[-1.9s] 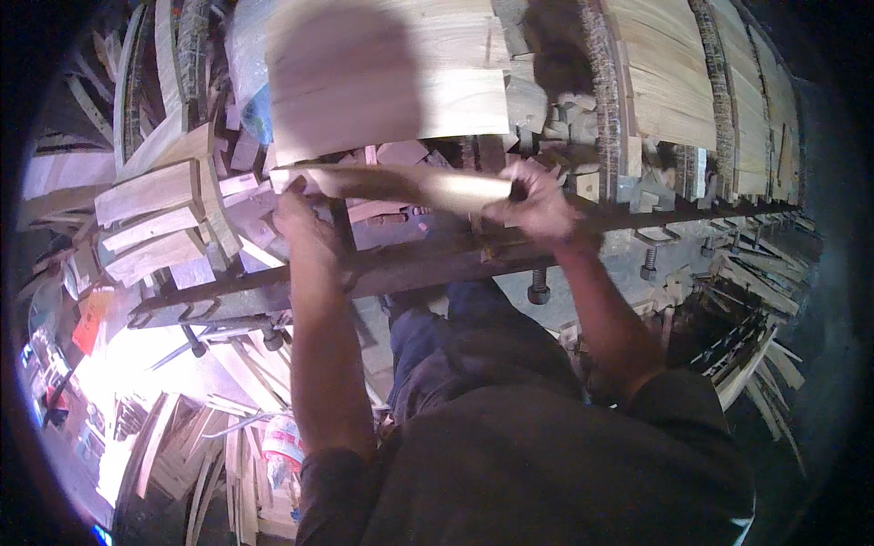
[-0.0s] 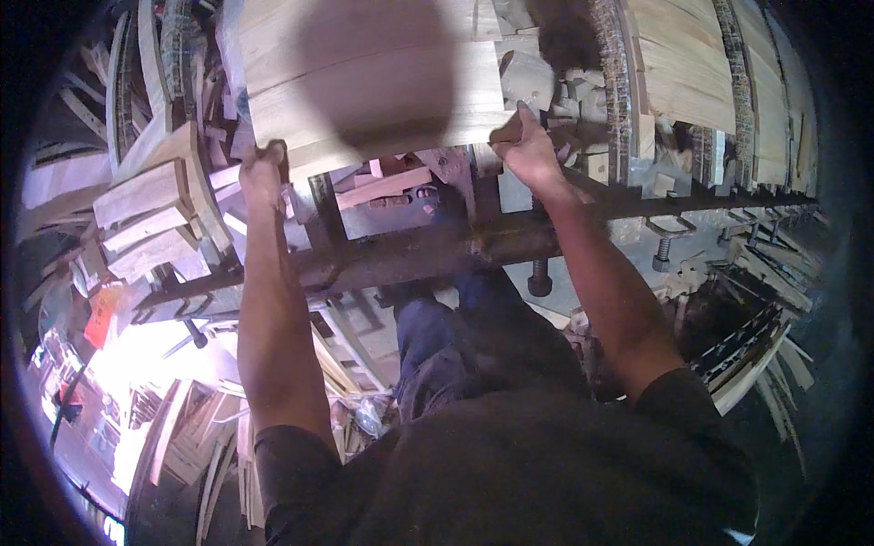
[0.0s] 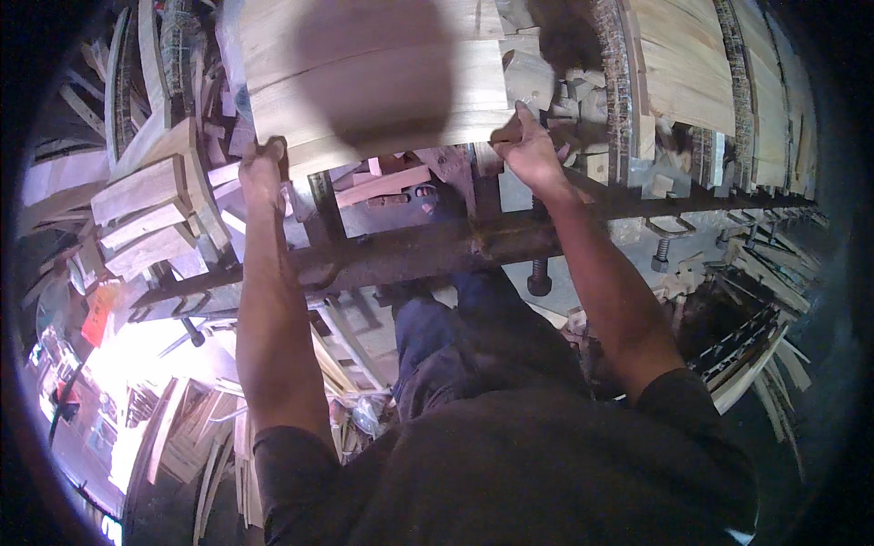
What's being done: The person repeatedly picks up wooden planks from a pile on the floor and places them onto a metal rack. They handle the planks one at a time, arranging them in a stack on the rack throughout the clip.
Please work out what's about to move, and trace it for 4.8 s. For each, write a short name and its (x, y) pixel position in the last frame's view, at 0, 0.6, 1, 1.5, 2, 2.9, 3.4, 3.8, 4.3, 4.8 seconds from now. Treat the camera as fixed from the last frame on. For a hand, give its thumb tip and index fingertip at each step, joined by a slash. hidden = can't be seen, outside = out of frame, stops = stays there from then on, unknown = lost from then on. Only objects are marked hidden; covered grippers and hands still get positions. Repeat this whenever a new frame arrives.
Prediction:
left hand: (278, 144)/(277, 141) (277, 156)/(268, 149) (280, 156)/(277, 147) (262, 173)/(249, 163) (310, 206)/(295, 196) (314, 189)/(292, 187) (306, 287)/(278, 265) (338, 402)/(326, 388) (345, 403)/(337, 394) (363, 398)/(352, 391)
right hand: (499, 143)/(522, 102) (547, 178)/(546, 157) (510, 152)/(517, 131) (548, 172)/(549, 152) (560, 194)/(565, 185) (557, 200)/(562, 186) (558, 194)/(565, 182) (580, 235)/(602, 223) (550, 247)/(534, 253) (528, 259)/(533, 253)

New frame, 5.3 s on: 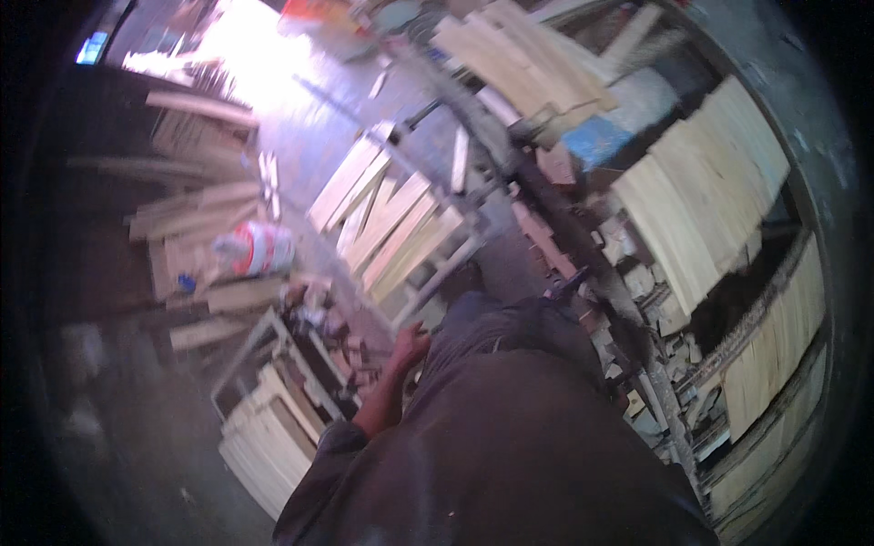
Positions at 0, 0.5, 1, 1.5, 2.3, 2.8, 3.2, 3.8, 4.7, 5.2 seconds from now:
wide light wooden plank: (388, 222) (388, 222) (388, 222) (388, 222) (390, 220) (389, 239) (490, 231) (650, 255) (636, 270) (641, 267)
left hand: (427, 335)/(418, 319) (414, 343)/(411, 336) (391, 314)/(389, 311) (382, 298)/(379, 293) (376, 279)/(374, 257) (367, 293)/(411, 282) (460, 289)/(475, 272) (612, 201)/(615, 200) (591, 191)/(584, 187) (600, 175)/(595, 174)
right hand: (607, 386)/(606, 382) (590, 353)/(594, 346) (503, 324)/(509, 307) (543, 368)/(554, 355) (508, 378)/(520, 366) (406, 266)/(408, 262) (510, 295)/(508, 265) (677, 307)/(684, 299) (671, 338)/(672, 339) (678, 337)/(678, 336)

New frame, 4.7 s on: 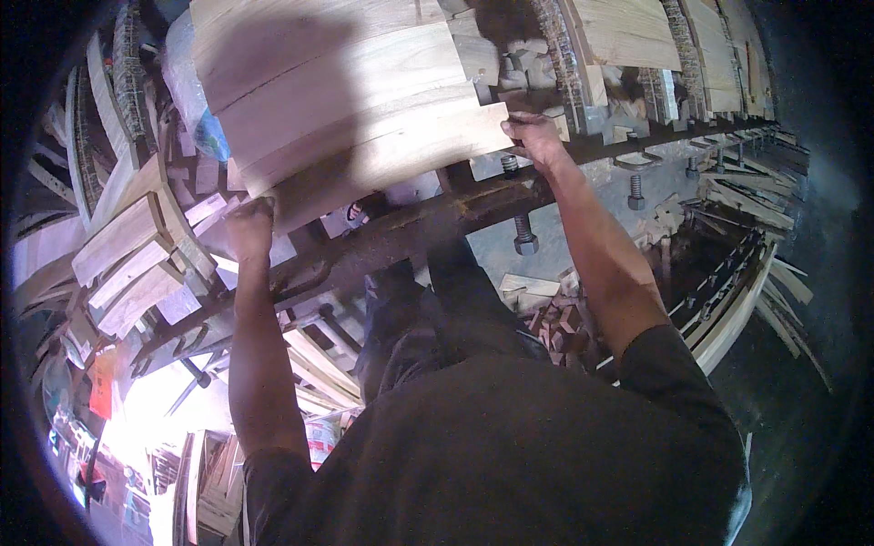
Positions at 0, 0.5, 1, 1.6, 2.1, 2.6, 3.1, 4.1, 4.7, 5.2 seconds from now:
wide light wooden plank: (382, 161) (379, 163) (373, 163) (359, 174) stops
left hand: (267, 200)/(263, 202) (245, 193)/(246, 191) (228, 196)/(235, 165) (273, 144)/(224, 130) (233, 78)/(198, 83) (212, 45)/(210, 64) (193, 62)/(211, 62) outside (246, 16)/(221, 2) (320, 47)/(306, 15)
right hand: (500, 123)/(503, 113) (505, 115)/(502, 108) (494, 119)/(492, 110) (459, 79)/(480, 41) (363, 40)/outside (367, 40)/outside (371, 36)/(382, 1) (369, 45)/(381, 4) (370, 45)/(384, 13) (379, 57)/(400, 25)

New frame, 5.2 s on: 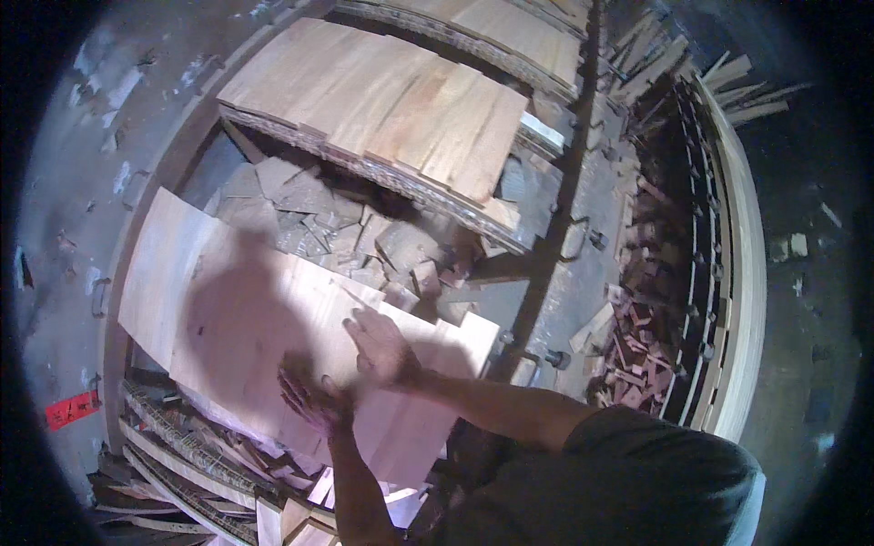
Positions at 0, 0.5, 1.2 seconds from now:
wide light wooden plank: (430, 409) (442, 412) (453, 416)
left hand: (326, 376)/(294, 364) (320, 374)/(294, 358) (417, 491)/(391, 487)
right hand: (369, 358)/(358, 328) (465, 398)/(456, 383) (482, 411)/(466, 408)

